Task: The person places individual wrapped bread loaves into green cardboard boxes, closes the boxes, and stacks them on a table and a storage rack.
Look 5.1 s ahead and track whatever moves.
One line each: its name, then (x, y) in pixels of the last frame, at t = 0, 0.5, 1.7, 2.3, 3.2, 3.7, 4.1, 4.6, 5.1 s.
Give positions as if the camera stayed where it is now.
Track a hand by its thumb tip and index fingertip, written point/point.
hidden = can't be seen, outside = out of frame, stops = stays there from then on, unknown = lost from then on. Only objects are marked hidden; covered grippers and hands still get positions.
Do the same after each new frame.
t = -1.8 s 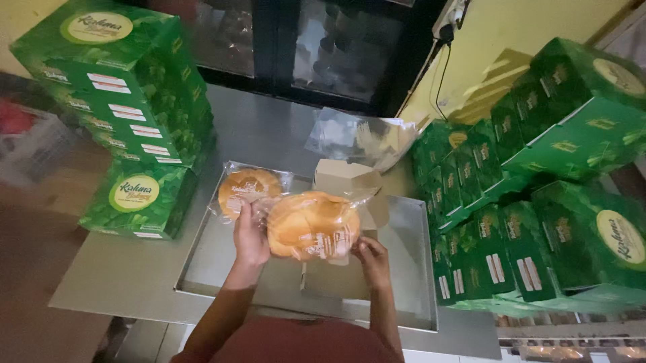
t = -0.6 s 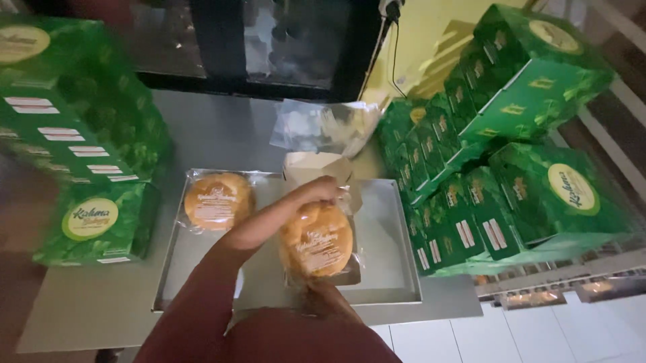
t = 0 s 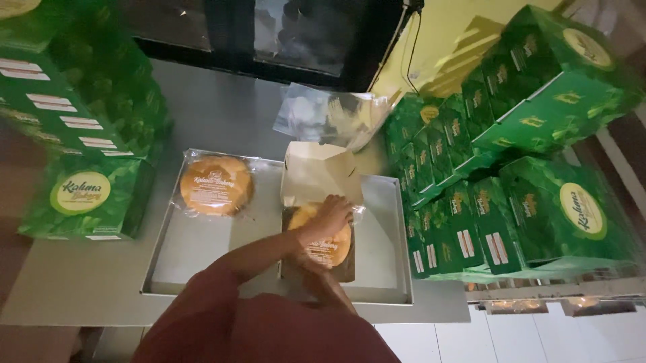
round bread loaf in clear wrapper: (323, 237) (315, 256) (313, 231) hidden hidden hidden hidden hidden hidden
green cardboard bakery box: (319, 227) (319, 227) (322, 216) (316, 231) (309, 227) (312, 221) (248, 205) (76, 196) (85, 182)
left hand: (351, 217)/(349, 209) (333, 232)/(332, 221) (277, 195)/(276, 181) (268, 223)/(258, 209) (288, 234)/(278, 221) (291, 233)/(276, 214) (228, 230)/(207, 201) (36, 231)/(21, 208) (56, 200)/(47, 188)
right hand: (315, 258)/(314, 255) (333, 232)/(335, 221) (356, 205)/(354, 203) (375, 222)/(357, 218) (339, 225)/(343, 218) (344, 222)/(347, 221) (302, 214)/(295, 200) (163, 210)/(171, 183) (144, 210)/(169, 179)

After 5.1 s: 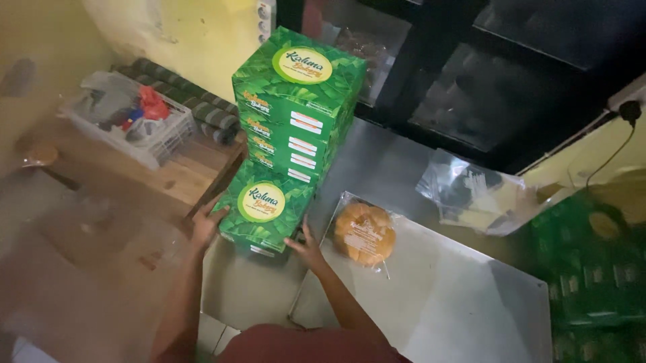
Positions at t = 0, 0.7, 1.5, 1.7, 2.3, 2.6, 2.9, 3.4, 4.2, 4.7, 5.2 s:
green cardboard bakery box: outside outside outside outside outside outside (511, 344) (434, 302) (419, 318) (422, 313) (423, 310)
left hand: (227, 209)/(223, 196) (215, 227)/(191, 220) (422, 339)/(427, 330) (434, 353)/(437, 347) (441, 351)/(444, 347) (471, 361)/(470, 351) (438, 347)/(450, 338) (387, 304)/(387, 291) (380, 306)/(380, 298) (379, 305)/(371, 289) (392, 316)/(392, 306)
right hand: (286, 240)/(306, 215) (355, 261)/(348, 256) outside outside outside outside outside (484, 361)/(500, 354) outside/(455, 361) (471, 362)/(460, 350) (434, 345)/(428, 321)

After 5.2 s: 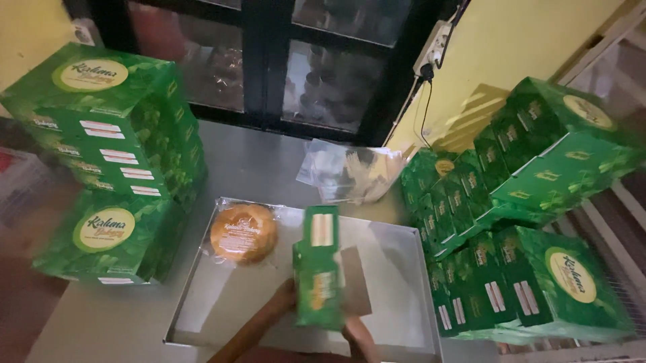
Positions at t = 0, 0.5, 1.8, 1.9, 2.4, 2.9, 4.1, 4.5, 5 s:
round bread loaf in clear wrapper: (243, 233) (243, 233) (243, 233) (243, 233) (243, 233) (243, 233) (239, 226) (291, 252) (303, 295)
green cardboard bakery box: (323, 272) (316, 280) (328, 275) (326, 277) (322, 280) (321, 289) stops
left hand: (306, 289)/(306, 281) (322, 306)/(318, 291) (301, 262)/(301, 252) (297, 265)/(295, 255) (288, 274)/(282, 265) (229, 251)/(231, 250) (219, 234)/(223, 236) (217, 269)/(229, 262) (260, 257)/(273, 250)
right hand: (338, 298)/(331, 280) (339, 275)/(339, 276) (330, 314)/(328, 305) (322, 321)/(320, 311) (324, 314)/(327, 303) (313, 305)/(315, 293) (295, 283)/(294, 282) (346, 255)/(316, 243) (356, 272)/(339, 254)

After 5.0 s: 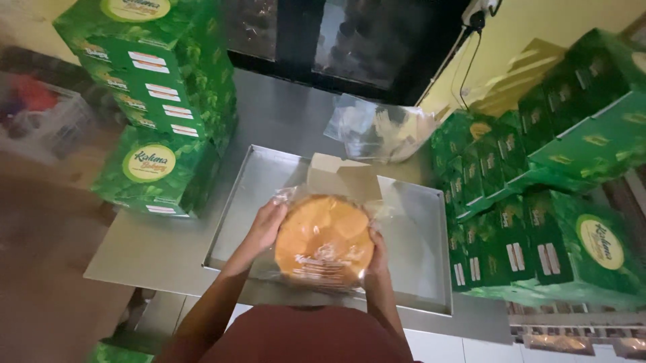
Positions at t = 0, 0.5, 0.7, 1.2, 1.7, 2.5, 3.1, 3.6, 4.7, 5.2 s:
round bread loaf in clear wrapper: (323, 242) (343, 245) (345, 254) (344, 228) (327, 207) (340, 248) (335, 250) (328, 254) (333, 233) (333, 233)
green cardboard bakery box: (345, 186) (345, 186) (345, 186) (345, 186) (345, 186) (345, 186) (345, 186) (345, 186) (333, 219) (341, 209)
left hand: (282, 204)/(294, 200) (293, 211)/(311, 209) (288, 205)/(310, 206) (298, 238)/(314, 228) (288, 245)/(297, 214) (307, 254)/(306, 226) (327, 259)/(301, 221) (324, 266)/(300, 225) (296, 190)/(300, 192) (294, 197)/(298, 185)
right hand: (375, 227)/(359, 209) (409, 234)/(392, 230) (419, 228)/(399, 226) (412, 205)/(389, 199) (377, 239)/(371, 242) (359, 252)/(371, 240) (342, 254)/(354, 238) (334, 256)/(353, 247) (365, 213)/(367, 210) (372, 214)/(374, 207)

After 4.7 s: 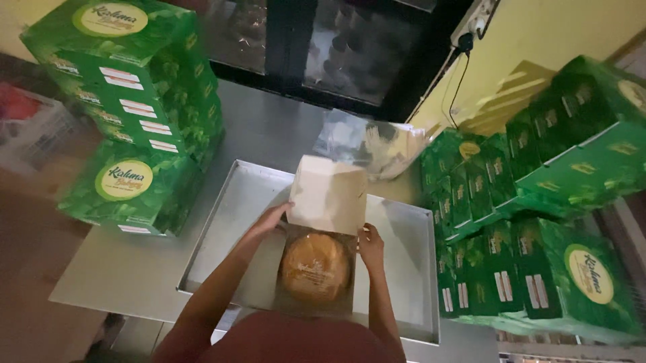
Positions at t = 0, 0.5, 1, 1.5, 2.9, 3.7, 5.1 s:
green cardboard bakery box: (321, 242) (327, 232) (324, 245) (322, 245) (317, 245) (321, 241) (170, 200)
left hand: (290, 203)/(295, 204) (289, 209)/(293, 197) (287, 217)/(293, 206) (275, 229)/(274, 221) (302, 243)/(282, 228) (305, 242)/(284, 225) (116, 237)/(107, 210)
right hand: (361, 227)/(362, 224) (368, 228)/(370, 220) (370, 239)/(363, 231) (374, 242)/(364, 234) (346, 241)/(351, 238) (345, 241)/(351, 237) (224, 239)/(237, 201)

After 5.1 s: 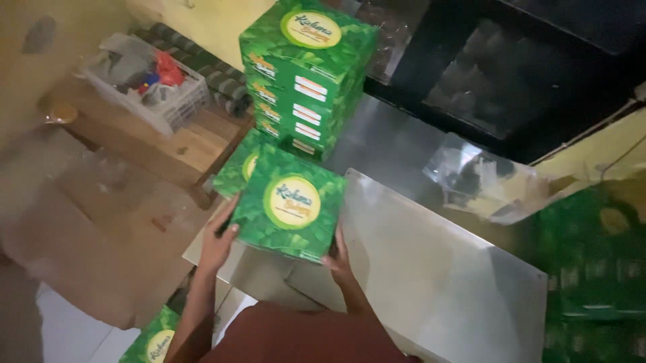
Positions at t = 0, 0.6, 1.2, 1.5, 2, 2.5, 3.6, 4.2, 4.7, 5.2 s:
green cardboard bakery box: (290, 205) (262, 173) stops
rectangular metal baking tray: (416, 287) (416, 287) (416, 287) (416, 287) (416, 287) (416, 287) (416, 287) (416, 287) (400, 292) (388, 346)
left hand: (239, 225)/(237, 198) (202, 176)/(218, 173) (213, 189)/(187, 175) (327, 241)/(321, 220) (485, 349)/(497, 334) outside outside outside outside outside
right hand: (325, 255)/(338, 217) (263, 226)/(305, 192) (296, 243)/(320, 215) (390, 267)/(398, 254) outside outside outside outside outside outside

